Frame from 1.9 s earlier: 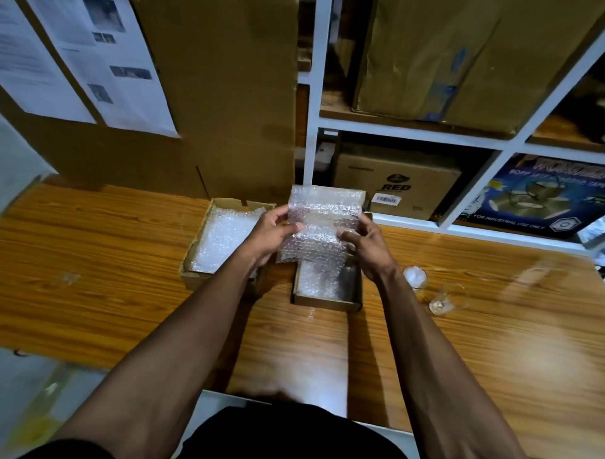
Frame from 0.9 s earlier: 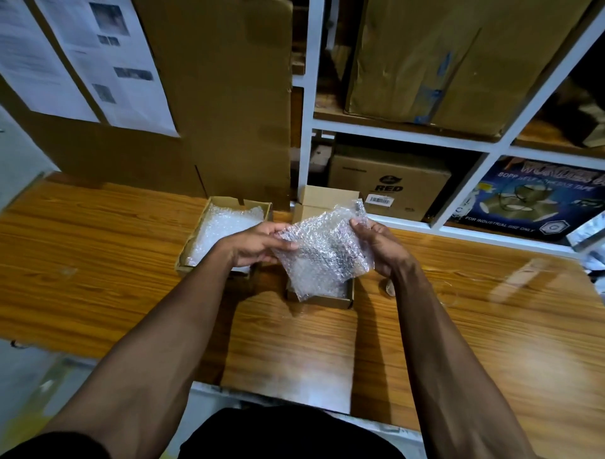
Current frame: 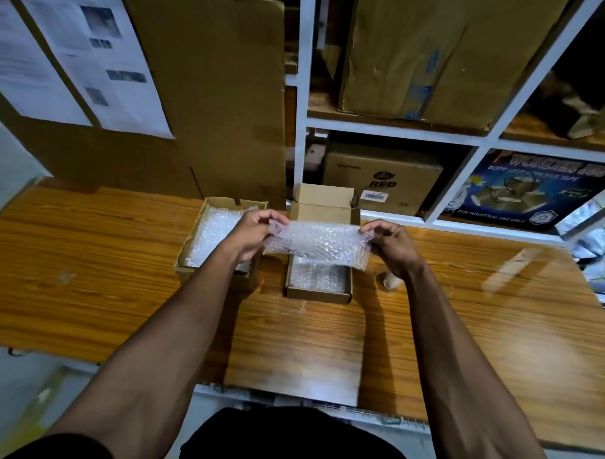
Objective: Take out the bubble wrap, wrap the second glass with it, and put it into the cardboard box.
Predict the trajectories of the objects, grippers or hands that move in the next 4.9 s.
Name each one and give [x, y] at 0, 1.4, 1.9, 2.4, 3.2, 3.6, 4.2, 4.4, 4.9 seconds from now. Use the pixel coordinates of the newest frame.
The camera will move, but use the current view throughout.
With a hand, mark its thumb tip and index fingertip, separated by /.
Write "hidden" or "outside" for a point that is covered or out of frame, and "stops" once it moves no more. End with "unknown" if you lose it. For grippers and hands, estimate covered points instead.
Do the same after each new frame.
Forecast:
bubble wrap sheet: [319, 243] [322, 242] [318, 243] [308, 246] [310, 240] [297, 233] [300, 231] [305, 230] [304, 228]
left hand: [277, 233]/[287, 227] [272, 220]/[290, 229] [285, 235]/[289, 228] [312, 235]/[311, 229] [287, 221]/[296, 221] [289, 221]/[284, 209] [288, 226]/[293, 217] [285, 218]/[296, 218] [298, 223]/[293, 212]
right hand: [368, 240]/[361, 235] [376, 234]/[365, 236] [354, 231]/[358, 216] [332, 208]/[338, 201] [312, 223]/[309, 220] [310, 204]/[302, 211] [303, 221]/[300, 215] [308, 221]/[304, 214] [308, 221]/[307, 213]

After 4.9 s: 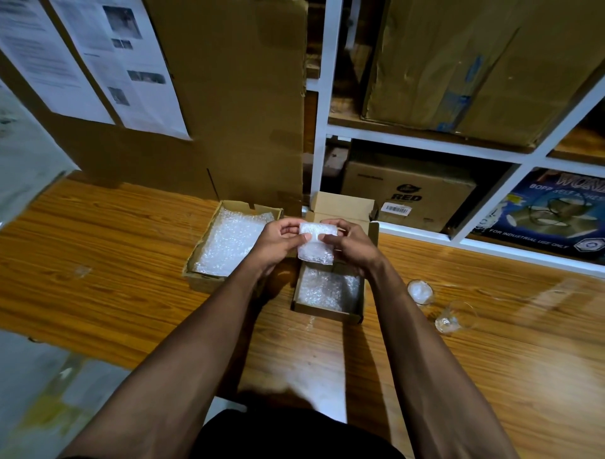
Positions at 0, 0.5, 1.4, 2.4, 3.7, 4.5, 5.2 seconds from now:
bubble wrap sheet: [317, 242] [326, 245] [442, 279] [460, 307] [444, 293] hidden hidden
small clear glass: [420, 292] [420, 292] [420, 292] hidden [416, 291] [322, 275] [319, 279]
small clear glass: [455, 319] [455, 319] [455, 319] [463, 312] [444, 299] [347, 282] [333, 287]
left hand: [310, 237]/[306, 225] [315, 244]/[319, 237] [433, 283]/[433, 258] [458, 311]/[477, 287] [418, 306]/[416, 273] [326, 291]/[313, 269] [326, 293]/[312, 268]
right hand: [321, 236]/[321, 226] [332, 247]/[329, 238] [467, 284]/[480, 274] [443, 313]/[455, 293] [429, 302]/[451, 285] [336, 273]/[355, 265] [329, 283]/[347, 272]

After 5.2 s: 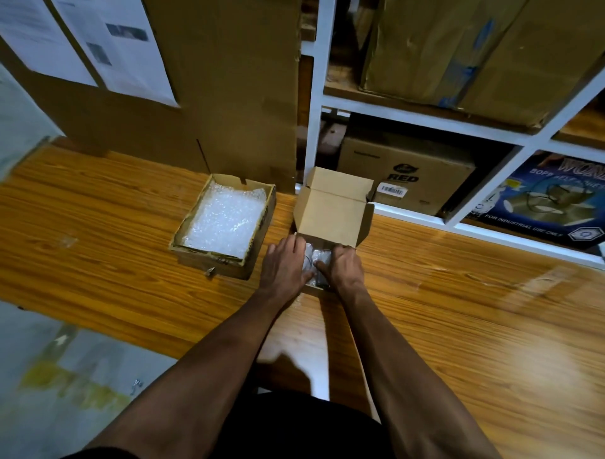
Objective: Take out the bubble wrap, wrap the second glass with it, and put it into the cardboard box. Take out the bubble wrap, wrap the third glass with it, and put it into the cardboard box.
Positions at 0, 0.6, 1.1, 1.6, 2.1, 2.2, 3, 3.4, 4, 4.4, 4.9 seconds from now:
small clear glass: [322, 266] [332, 270] [333, 272] [331, 271] stops
bubble wrap sheet: [225, 221] [225, 221] [225, 221] [225, 221] [225, 221] [228, 214] [225, 210] [233, 193] [245, 203] [252, 210] [253, 209]
left hand: [314, 272]/[302, 246] [314, 269]/[302, 250] [309, 268]/[303, 249] [262, 223]/[270, 217] [244, 236]/[237, 218] [243, 237]/[237, 219] [232, 209]/[231, 216] [216, 184]/[211, 185] [226, 185]/[214, 181] [231, 196]/[222, 187] [223, 206]/[225, 199]
right hand: [318, 261]/[337, 252] [328, 262]/[341, 249] [337, 260]/[351, 253] [306, 248]/[310, 235] [247, 227]/[253, 219] [246, 228]/[254, 218] [226, 193]/[239, 211] [250, 194]/[237, 190] [276, 206]/[265, 195] [275, 199]/[277, 195] [280, 217]/[278, 211]

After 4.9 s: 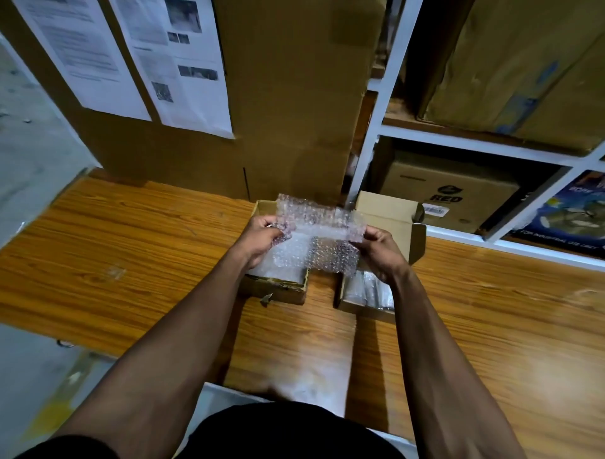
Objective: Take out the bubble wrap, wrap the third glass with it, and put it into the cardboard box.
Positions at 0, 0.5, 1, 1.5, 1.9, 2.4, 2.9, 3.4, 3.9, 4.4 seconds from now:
bubble wrap sheet: [319, 235] [322, 251] [324, 250] [318, 241] [322, 240] [321, 251] [320, 240] [322, 241] [326, 236] [329, 234]
left hand: [284, 233]/[289, 226] [279, 243]/[294, 243] [279, 221]/[286, 216] [326, 226]/[321, 217] [315, 229]/[313, 218] [296, 219]/[307, 225] [310, 226]/[306, 215] [305, 232]/[313, 228] [316, 231]/[315, 215] [313, 235]/[318, 223]
right hand: [348, 242]/[343, 236] [363, 238]/[349, 238] [350, 245]/[351, 223] [353, 209]/[342, 213] [333, 238]/[331, 225] [340, 239]/[332, 236] [338, 222]/[334, 225] [343, 239]/[339, 233] [341, 231]/[341, 226] [342, 238]/[343, 229]

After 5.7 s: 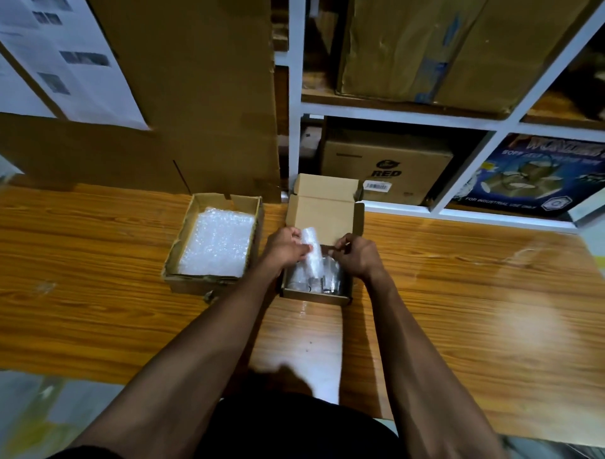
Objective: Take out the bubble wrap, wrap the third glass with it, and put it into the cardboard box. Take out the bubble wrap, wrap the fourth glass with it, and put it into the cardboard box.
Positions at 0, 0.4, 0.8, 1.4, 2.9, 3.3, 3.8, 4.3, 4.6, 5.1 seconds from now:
small clear glass: [332, 275] [331, 274] [332, 274] [333, 274] [297, 265] [297, 265] [297, 265] [297, 265] hidden hidden
bubble wrap sheet: [312, 252] [314, 269] [318, 276] [318, 272] [313, 275] stops
bubble wrap sheet: [217, 243] [217, 243] [217, 243] [217, 243] [211, 240] [208, 241] [206, 239] [224, 227] [229, 230] [236, 237]
left hand: [312, 249]/[302, 235] [318, 262]/[309, 253] [320, 264]/[322, 252] [302, 268]/[315, 256] [216, 242]/[214, 243] [208, 237]/[210, 235] [209, 216]/[207, 212] [214, 207]/[207, 198] [220, 223]/[213, 211] [215, 231]/[216, 224]
right hand: [331, 253]/[336, 251] [333, 265]/[340, 257] [336, 265]/[343, 256] [331, 260]/[338, 252] [232, 229]/[243, 222] [227, 229]/[227, 217] [230, 221]/[231, 215] [247, 210]/[254, 214] [248, 222]/[254, 225] [270, 232]/[265, 226]

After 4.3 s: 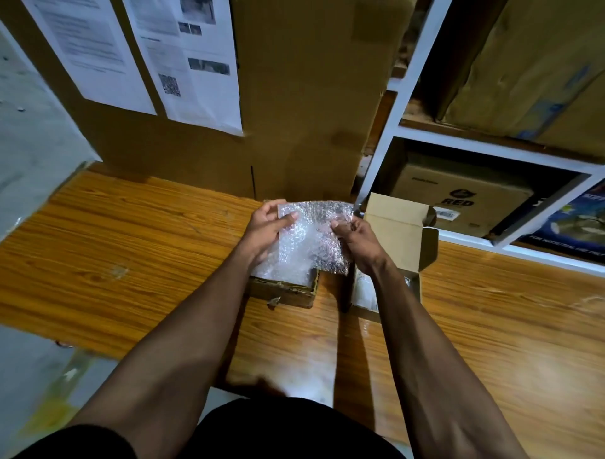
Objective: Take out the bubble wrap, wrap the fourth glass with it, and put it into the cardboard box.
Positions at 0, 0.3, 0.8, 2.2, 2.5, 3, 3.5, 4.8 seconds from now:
bubble wrap sheet: [315, 237] [319, 240] [325, 248] [332, 245] [335, 248] [335, 250] [337, 245] [342, 245]
left hand: [300, 216]/[288, 206] [306, 232]/[289, 219] [294, 239]/[298, 233] [328, 245]/[318, 226] [326, 243]/[326, 227] [323, 241]/[329, 237] [338, 244]/[333, 225] [326, 247]/[333, 239]
right hand: [331, 222]/[338, 228] [332, 235]/[337, 239] [350, 247]/[348, 241] [335, 236]/[338, 231] [341, 245]/[341, 235] [354, 238]/[347, 238] [344, 241]/[348, 226] [348, 248]/[348, 243]

